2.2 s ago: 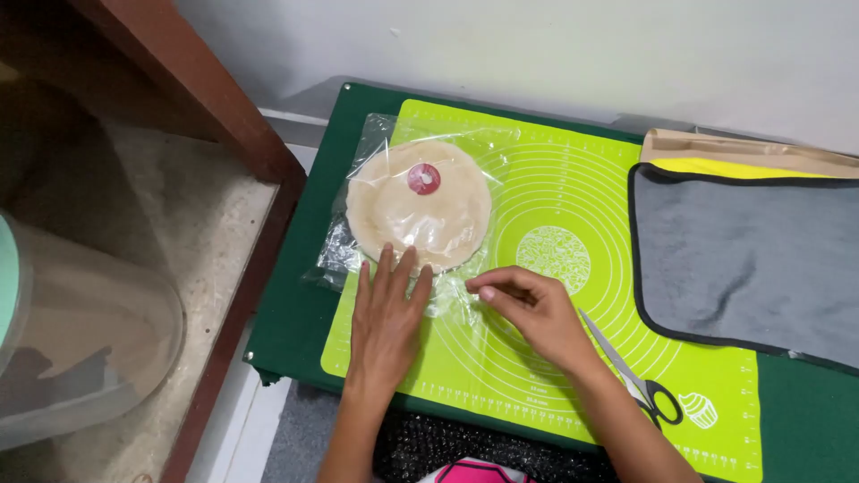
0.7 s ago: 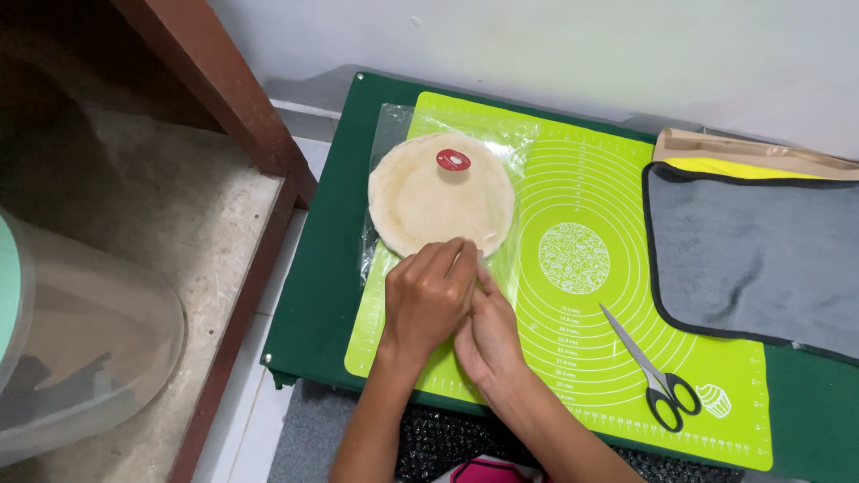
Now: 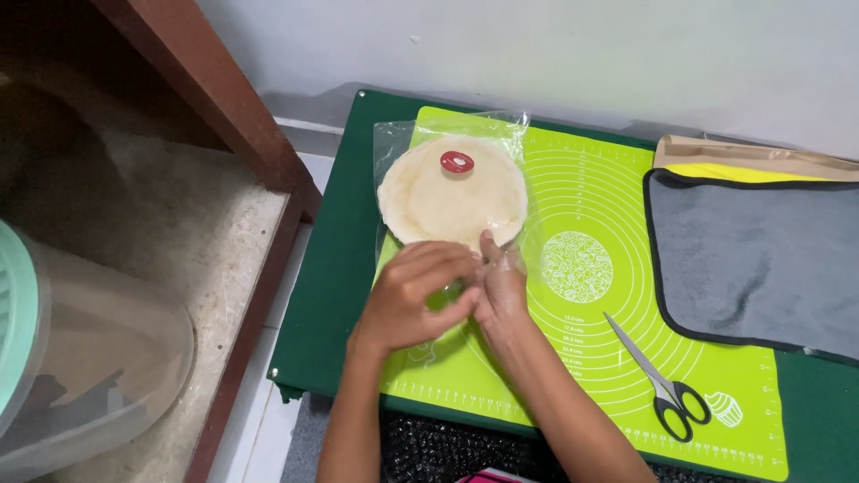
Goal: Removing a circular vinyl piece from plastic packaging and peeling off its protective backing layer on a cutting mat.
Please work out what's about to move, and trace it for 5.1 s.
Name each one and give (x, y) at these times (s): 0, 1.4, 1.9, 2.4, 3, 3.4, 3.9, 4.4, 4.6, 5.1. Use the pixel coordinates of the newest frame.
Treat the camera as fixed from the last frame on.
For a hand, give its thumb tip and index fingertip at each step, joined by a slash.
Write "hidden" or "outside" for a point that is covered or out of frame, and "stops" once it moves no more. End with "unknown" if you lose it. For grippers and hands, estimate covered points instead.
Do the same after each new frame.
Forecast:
round cream-colored stack of thin sheets: (452, 193) (627, 357) (591, 296) (545, 267) (590, 271) (610, 278) (621, 302) (610, 303) (602, 300) (608, 296)
clear plastic bag with red sticker: (451, 209) (423, 237) (408, 231) stops
left hand: (478, 291)/(484, 274) (354, 166)/(353, 162) (520, 182)/(516, 174) (544, 239)/(536, 191) (608, 249)/(610, 203) (627, 243)/(651, 218) (698, 276)/(667, 265) (677, 295)/(642, 275) (653, 284)/(629, 275) (669, 305)/(641, 281)
right hand: (487, 233)/(493, 228) (706, 389)/(686, 358) (671, 329)/(656, 297) (620, 276)/(613, 252) (651, 218)/(660, 180) (658, 247)/(661, 242) (722, 312)/(692, 281) (668, 319)/(662, 292) (663, 316)/(657, 292) (658, 335)/(662, 291)

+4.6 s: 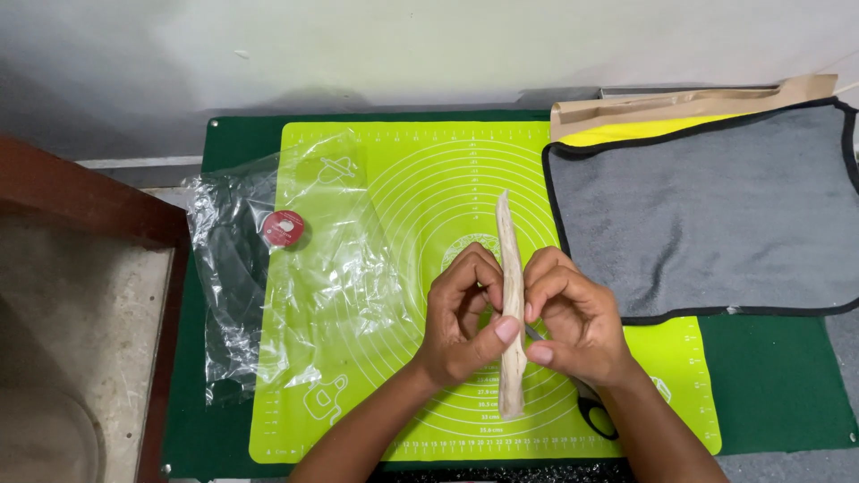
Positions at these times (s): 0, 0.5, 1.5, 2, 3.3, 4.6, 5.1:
round cream-colored stack of thin sheets: (511, 305) (520, 306) (559, 297) (522, 269) (530, 267) (535, 263) (547, 264)
left hand: (511, 321)/(496, 306) (528, 346)/(507, 312) (501, 300)/(508, 229) (502, 274)/(507, 229) (519, 253)/(483, 173) (505, 217)/(493, 162) (519, 227)/(501, 179)
right hand: (527, 356)/(529, 319) (521, 383)/(534, 318) (618, 284)/(617, 241) (550, 225)/(602, 183) (537, 359)/(545, 336) (556, 326)/(555, 321) (570, 351)/(557, 303)

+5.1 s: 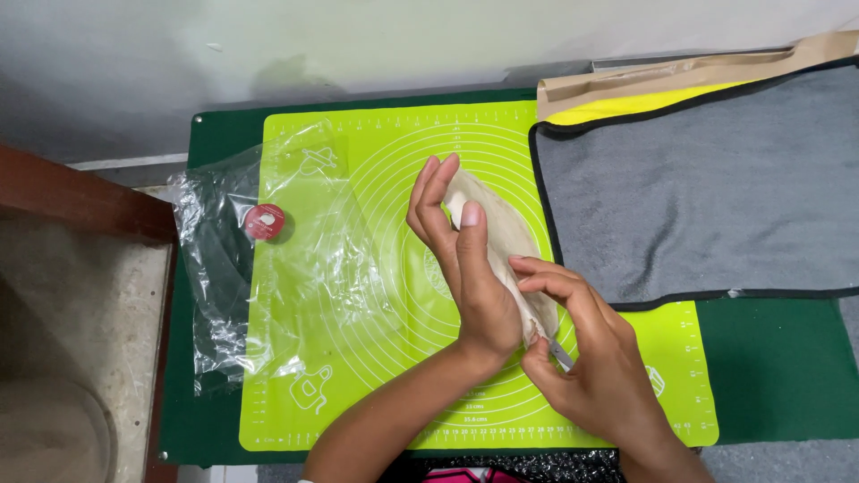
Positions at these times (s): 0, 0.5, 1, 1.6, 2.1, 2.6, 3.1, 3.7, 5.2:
round cream-colored stack of thin sheets: (507, 252) (509, 239) (555, 224) (534, 236) (489, 253) (480, 255) (471, 248) stops
left hand: (468, 214)/(456, 165) (478, 235)/(451, 165) (551, 236)/(528, 116) (516, 240)/(477, 254) (475, 273)/(470, 270) (472, 286)/(463, 277) (474, 336)/(460, 296) (473, 330)/(464, 293) (477, 336)/(472, 297)
right hand: (539, 341)/(523, 292) (558, 317)/(544, 260) (627, 277)/(614, 223) (546, 258)/(564, 229) (488, 310)/(510, 252) (487, 319)/(490, 308) (466, 340)/(487, 313) (482, 328)/(492, 317) (479, 325)/(500, 309)

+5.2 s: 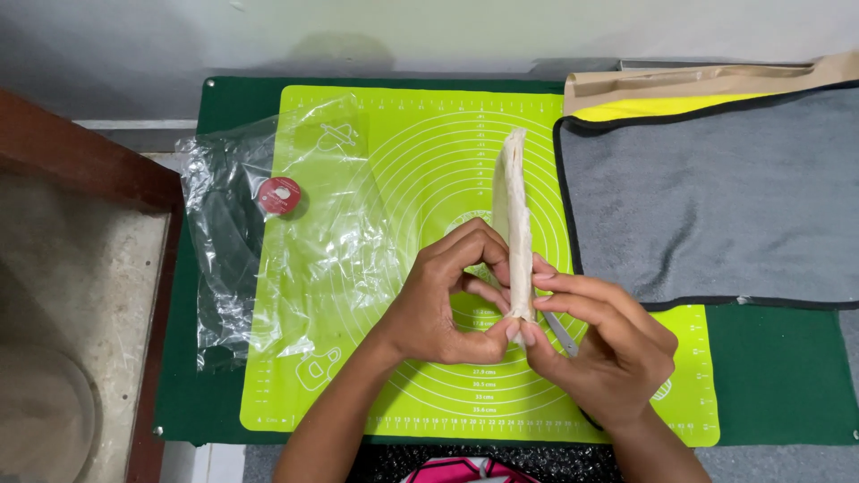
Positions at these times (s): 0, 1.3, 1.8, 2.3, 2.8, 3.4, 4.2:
round cream-colored stack of thin sheets: (514, 235) (502, 235) (491, 223) stops
left hand: (514, 325)/(513, 285) (514, 304)/(490, 267) (484, 281)/(467, 254) (483, 285)/(467, 253) (486, 284)/(467, 254) (488, 287)/(468, 252) (494, 293)/(470, 250)
right hand: (517, 314)/(541, 300) (527, 317)/(542, 286) (524, 322)/(528, 312) (521, 322)/(523, 313) (520, 320)/(520, 322) (523, 299)/(525, 299) (518, 311)/(519, 302)

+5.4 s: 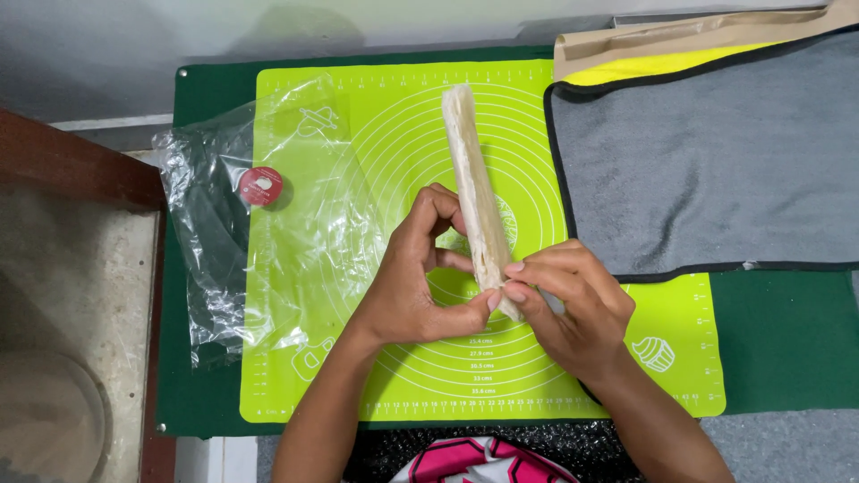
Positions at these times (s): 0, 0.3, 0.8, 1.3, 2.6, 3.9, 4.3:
round cream-colored stack of thin sheets: (479, 203) (480, 203) (478, 199) (480, 203) (485, 212) (482, 219) (471, 219)
left hand: (497, 301)/(465, 236) (499, 304)/(466, 239) (506, 309)/(474, 245) (504, 296)/(475, 252) (493, 303)/(481, 278) (471, 294)/(469, 273) (463, 290)/(461, 273)
right hand: (511, 280)/(512, 269) (524, 269)/(526, 264) (504, 271)/(511, 264) (511, 275)/(516, 266) (497, 285)/(496, 274) (490, 275)/(491, 271) (479, 264)/(481, 262)

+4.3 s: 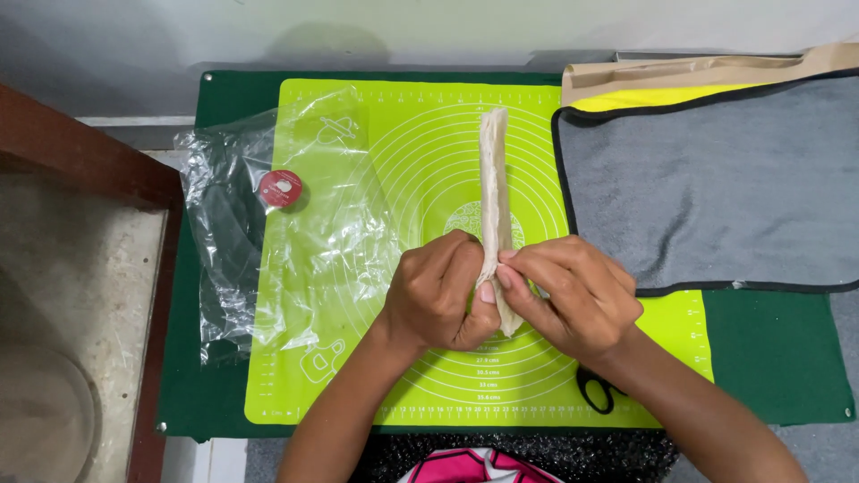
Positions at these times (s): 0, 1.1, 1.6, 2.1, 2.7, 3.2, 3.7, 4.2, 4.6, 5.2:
round cream-colored stack of thin sheets: (495, 221) (539, 210) (530, 205) (517, 220) (502, 223) (501, 234) (501, 247) (505, 250) (501, 249) (495, 244)
left hand: (485, 287)/(480, 273) (526, 227)/(519, 184) (506, 205)/(501, 211) (521, 241)/(494, 241) (490, 269)/(484, 263) (494, 280)/(478, 279) (498, 289)/(478, 280) (516, 286)/(485, 283) (513, 272)/(485, 280) (494, 271)/(471, 283)
right hand: (503, 262)/(506, 260) (542, 214)/(534, 200) (536, 195)/(535, 185) (519, 234)/(524, 218) (506, 250)/(505, 249) (511, 254)/(511, 253) (507, 268)/(509, 259) (524, 260)/(514, 256) (520, 252)/(514, 245) (502, 250)/(499, 246)

